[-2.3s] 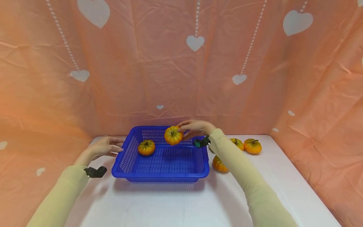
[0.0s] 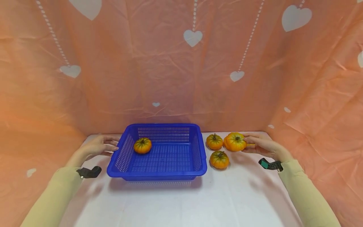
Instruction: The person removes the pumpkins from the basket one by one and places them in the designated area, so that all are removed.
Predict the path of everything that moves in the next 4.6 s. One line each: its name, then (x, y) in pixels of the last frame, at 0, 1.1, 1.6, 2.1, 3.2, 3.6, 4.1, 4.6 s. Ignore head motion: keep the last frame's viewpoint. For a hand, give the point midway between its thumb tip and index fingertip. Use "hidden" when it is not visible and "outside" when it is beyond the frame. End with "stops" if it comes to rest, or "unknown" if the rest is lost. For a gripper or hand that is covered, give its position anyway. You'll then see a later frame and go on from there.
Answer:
small orange pumpkin: (235, 142) hidden hidden (238, 160) stops

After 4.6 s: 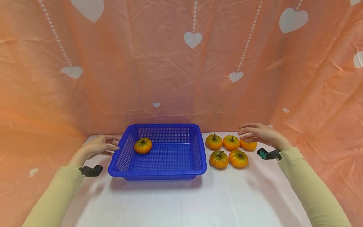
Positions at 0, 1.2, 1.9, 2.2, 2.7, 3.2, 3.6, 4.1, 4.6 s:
right hand: (239, 129) (180, 120) (160, 132) (152, 135) (147, 142) (145, 143) (144, 144) (144, 145) (142, 147)

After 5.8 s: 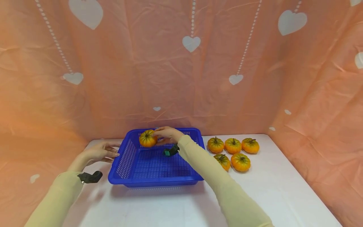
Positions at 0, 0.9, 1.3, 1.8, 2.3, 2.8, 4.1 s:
small orange pumpkin: (148, 139) (174, 124) (186, 122) (201, 122) (219, 128) (237, 137) (258, 156)
right hand: (149, 134) (178, 119) (189, 117) (206, 118) (225, 124) (243, 133) (263, 152)

